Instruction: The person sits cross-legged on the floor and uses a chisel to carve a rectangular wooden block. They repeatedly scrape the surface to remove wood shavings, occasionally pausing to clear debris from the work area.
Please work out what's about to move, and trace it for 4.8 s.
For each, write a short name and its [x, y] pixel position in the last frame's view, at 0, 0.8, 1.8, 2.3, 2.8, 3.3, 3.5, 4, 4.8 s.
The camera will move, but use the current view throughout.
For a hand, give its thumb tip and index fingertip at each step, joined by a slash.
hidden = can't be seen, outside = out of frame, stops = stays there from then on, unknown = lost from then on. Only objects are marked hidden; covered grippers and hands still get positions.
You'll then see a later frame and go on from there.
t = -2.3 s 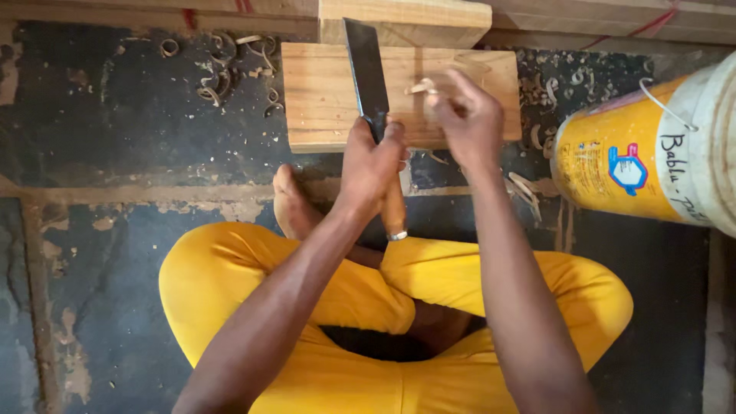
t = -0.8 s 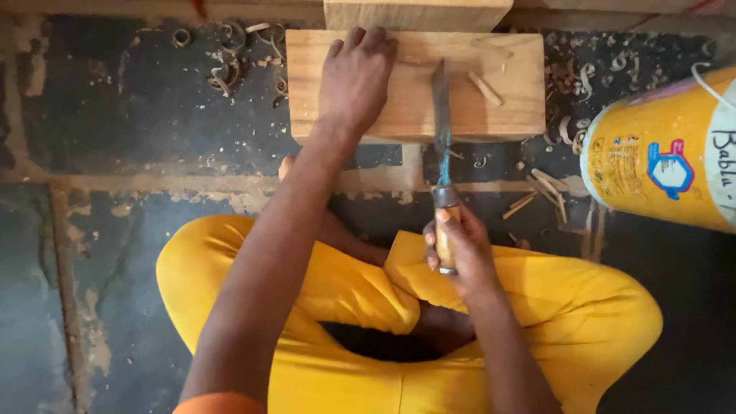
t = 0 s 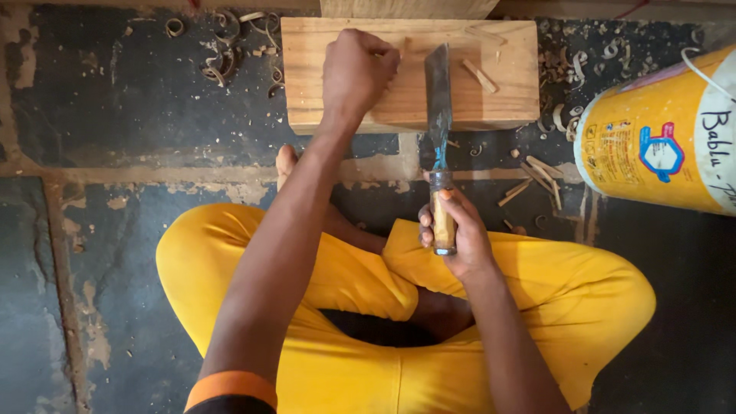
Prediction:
wide chisel with wooden handle: [440, 149] [441, 149] [435, 152] [420, 147] [410, 141] stops
thin wooden peg: [403, 48] [399, 66] [401, 29] [400, 28] [404, 34] stops
left hand: [393, 55]/[394, 59] [396, 46]/[391, 54] [381, 64]/[398, 47] [382, 60]/[396, 41] [379, 65]/[396, 42] stops
right hand: [445, 193]/[425, 177] [445, 195]/[425, 178] [429, 203]/[454, 161] [411, 200]/[425, 162] [405, 190]/[416, 158] stops

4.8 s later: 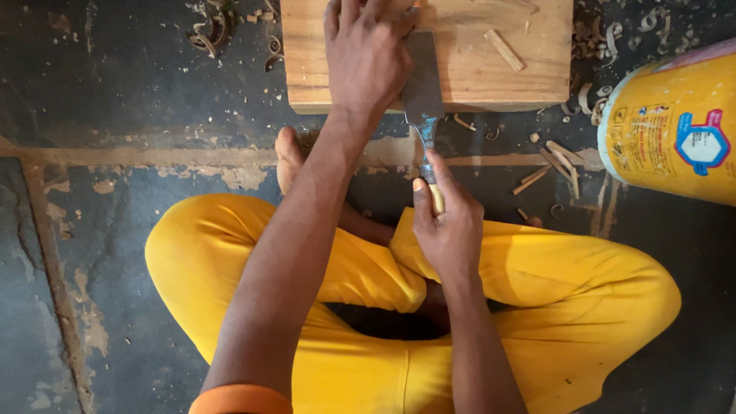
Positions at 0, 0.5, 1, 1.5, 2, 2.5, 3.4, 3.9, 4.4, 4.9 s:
right hand: [418, 183]/[430, 148] [419, 180]/[431, 146] [420, 180]/[432, 145] [421, 183]/[434, 150] [420, 183]/[433, 152] [420, 183]/[434, 152] [417, 201]/[432, 174] [418, 188]/[432, 156] [420, 182]/[432, 149] [419, 183]/[433, 149]

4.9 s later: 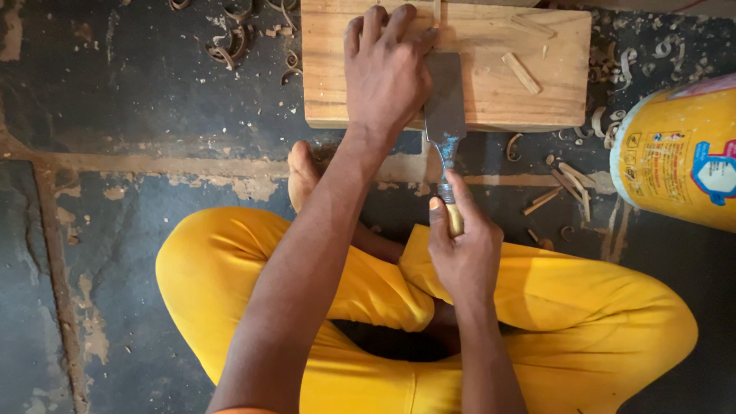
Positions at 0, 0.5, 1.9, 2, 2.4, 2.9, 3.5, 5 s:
wide chisel with wooden handle: [447, 148] [449, 147] [447, 140] [444, 140] [436, 91] [455, 114] [462, 152] [450, 143]
left hand: [414, 55]/[433, 32] [413, 60]/[432, 30] [495, 143]/[515, 146] [496, 140]/[526, 141] [497, 85]/[516, 91] [421, 64]/[429, 48] [358, 34]/[362, 21] [405, 54]/[436, 18]
right hand: [436, 203]/[451, 169] [440, 201]/[453, 167] [438, 197]/[445, 182] [435, 199]/[441, 186] [427, 153]/[435, 134] [439, 161]/[463, 124] [449, 208]/[470, 170] [442, 194]/[457, 156]

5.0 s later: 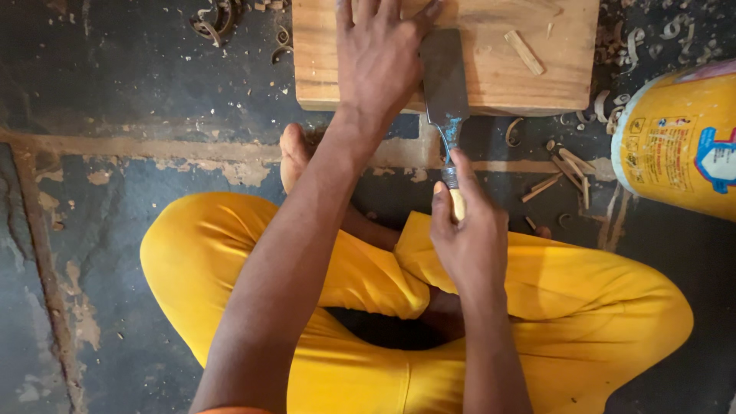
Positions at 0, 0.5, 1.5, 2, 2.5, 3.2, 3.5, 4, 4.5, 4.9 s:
wide chisel with wooden handle: [449, 130] [436, 88] [468, 138] [457, 145] [448, 133] [445, 131] [448, 128] [441, 116] [430, 73] [476, 109]
left hand: [403, 33]/outside [448, 105]/[453, 64] [423, 43]/[432, 14] [401, 30]/[434, 6] [411, 40]/[432, 8] [407, 39]/[430, 7] [407, 39]/[426, 12] [452, 104]/[452, 73] [438, 75]/[446, 27] [414, 45]/[434, 7]
right hand: [439, 184]/[455, 144] [418, 156]/[433, 129] [449, 196]/[471, 157] [441, 202]/[460, 166] [433, 192]/[451, 154] [431, 189]/[449, 150] [441, 186]/[454, 150] [429, 179]/[443, 142] [416, 138]/[427, 111] [457, 156]/[477, 121]

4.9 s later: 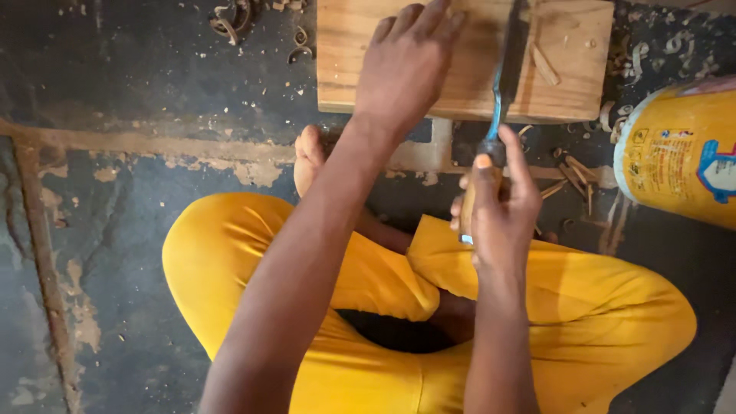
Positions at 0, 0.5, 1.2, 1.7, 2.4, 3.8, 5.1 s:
wide chisel with wooden handle: [497, 115] [483, 143] [472, 139] [470, 134] [474, 130] [467, 119] [487, 127]
left hand: [434, 49]/[457, 12] [437, 39]/[450, 14] [427, 39]/[449, 20] [424, 46]/[450, 21] [429, 50]/[448, 21] [471, 118]/[467, 86] [430, 50]/[452, 12]
right hand: [477, 161]/[496, 127] [462, 201]/[488, 159] [457, 196]/[476, 159] [456, 192]/[474, 157] [464, 178]/[479, 151] [460, 182]/[463, 167] [466, 165]/[486, 131]

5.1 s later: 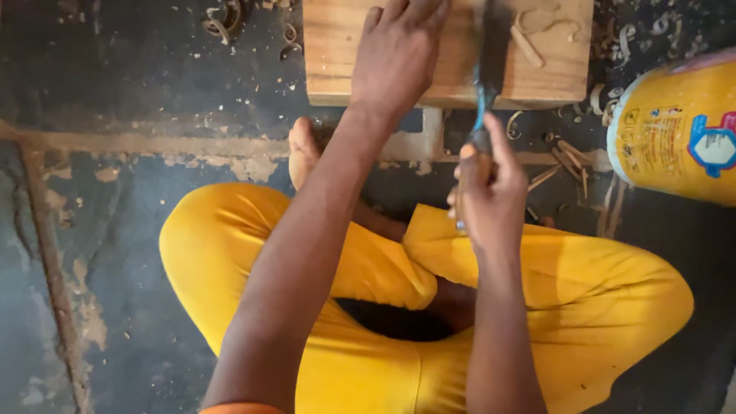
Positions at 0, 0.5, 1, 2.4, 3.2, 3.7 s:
wide chisel with wooden handle: [482, 109] [474, 118] [468, 136] [465, 128] [459, 128] [466, 126]
left hand: [422, 38]/outside [422, 28]/[431, 11] outside/[407, 2] [554, 166]/[578, 142] [524, 68]/[538, 47] [491, 15]/[490, 20]
right hand: [462, 148]/[481, 115] [458, 182]/[480, 139] [450, 195]/[471, 156] [434, 204]/[450, 173] [429, 193]/[463, 147] [439, 184]/[465, 141]

